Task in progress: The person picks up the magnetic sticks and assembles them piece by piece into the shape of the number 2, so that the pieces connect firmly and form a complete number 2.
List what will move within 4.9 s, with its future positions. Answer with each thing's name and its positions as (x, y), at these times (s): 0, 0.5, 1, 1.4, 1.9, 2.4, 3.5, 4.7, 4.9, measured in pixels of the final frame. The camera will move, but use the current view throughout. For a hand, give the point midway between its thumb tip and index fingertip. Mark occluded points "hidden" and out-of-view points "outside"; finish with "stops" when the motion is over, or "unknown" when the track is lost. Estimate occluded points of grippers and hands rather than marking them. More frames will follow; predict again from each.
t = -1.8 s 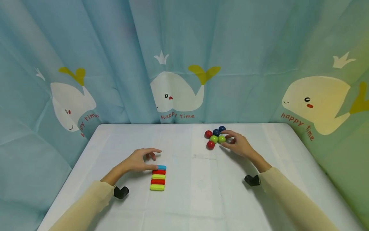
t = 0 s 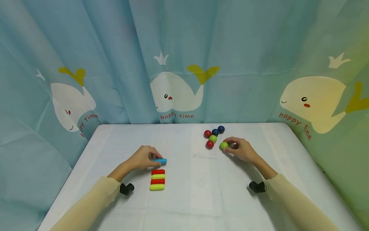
light blue magnetic stick: (160, 161) (174, 157) (195, 156) (201, 158) (204, 159) (205, 159) (214, 160) (202, 154) (200, 154)
green magnetic ball: (224, 146) (223, 153) (221, 156) (218, 159) (215, 160) (215, 159) (225, 159) (213, 154) (210, 154)
red magnetic ball: (210, 144) (210, 144) (210, 144) (210, 144) (210, 144) (210, 144) (210, 144) (189, 153) (189, 153)
left hand: (169, 163) (183, 158) (204, 158) (210, 160) (213, 160) (214, 160) (219, 145) (198, 153) (198, 153)
right hand: (231, 146) (231, 154) (228, 157) (224, 160) (222, 160) (222, 161) (232, 160) (220, 155) (217, 154)

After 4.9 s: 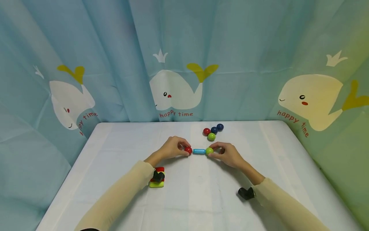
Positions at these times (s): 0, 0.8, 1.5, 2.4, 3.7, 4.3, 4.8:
light blue magnetic stick: (199, 151) (196, 151) (188, 149) (181, 148) (176, 146) (176, 146) (184, 148)
green magnetic ball: (209, 151) (206, 151) (198, 149) (191, 147) (186, 147) (186, 147) (193, 148)
red magnetic ball: (189, 151) (186, 149) (178, 149) (172, 147) (167, 146) (167, 146) (174, 147)
red magnetic stick: (159, 169) (159, 169) (159, 169) (159, 169) (164, 170) (180, 166) (199, 161)
left hand: (197, 151) (195, 151) (186, 149) (180, 147) (175, 146) (175, 146) (182, 147)
right hand: (216, 152) (213, 151) (204, 149) (187, 161) (170, 169) (187, 167) (205, 161)

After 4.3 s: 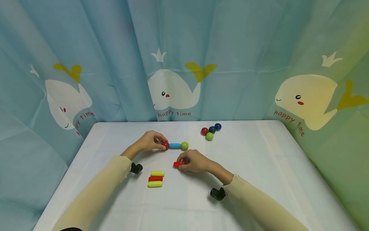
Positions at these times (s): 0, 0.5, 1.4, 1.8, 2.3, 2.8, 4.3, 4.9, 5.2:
light blue magnetic stick: (175, 146) (182, 147) (187, 150) (187, 150) (189, 150) (190, 149) stops
green magnetic ball: (184, 146) (191, 148) (197, 150) (197, 150) (199, 150) (200, 150) (203, 151) stops
red magnetic ball: (165, 146) (172, 147) (177, 149) (178, 149) (180, 149) (180, 149) stops
red magnetic stick: (179, 166) (197, 160) (204, 160) stops
left hand: (174, 145) (180, 147) (186, 150) (186, 150) (188, 150) (189, 150) stops
right hand: (186, 166) (203, 160) (212, 159) stops

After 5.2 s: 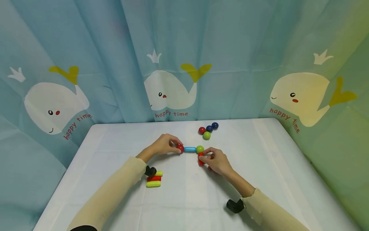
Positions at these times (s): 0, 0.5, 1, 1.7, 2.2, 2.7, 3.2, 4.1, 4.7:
green magnetic ball: (207, 135) (207, 135) (207, 135) (209, 139) (213, 154) (207, 170) stops
left hand: (189, 149) (189, 149) (189, 149) (189, 150) (189, 149) (189, 149) (196, 148) (210, 162) (212, 160)
right hand: (209, 157) (216, 139) (214, 134) (216, 139) (221, 155) (215, 170) stops

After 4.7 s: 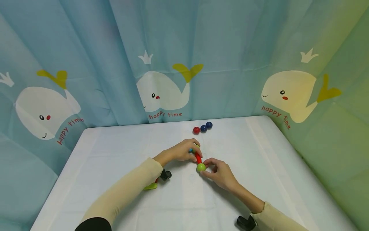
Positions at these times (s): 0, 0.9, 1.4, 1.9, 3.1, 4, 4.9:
yellow-green magnetic stick: (153, 175) (153, 175) (153, 175) (153, 175) (153, 174) (189, 165) (191, 165)
left hand: (207, 159) (208, 157) (203, 152) (172, 156) (163, 175) (198, 165) (201, 163)

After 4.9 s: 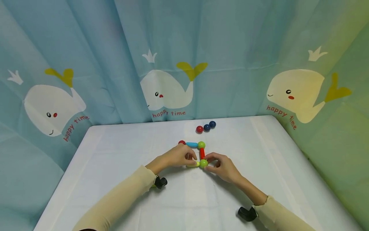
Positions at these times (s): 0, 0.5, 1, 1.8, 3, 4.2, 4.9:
red magnetic ball: (199, 130) (199, 130) (200, 129) (191, 130) (180, 160) stops
left hand: (204, 162) (206, 132) (209, 130) (201, 131) (190, 162) (184, 160) (160, 178)

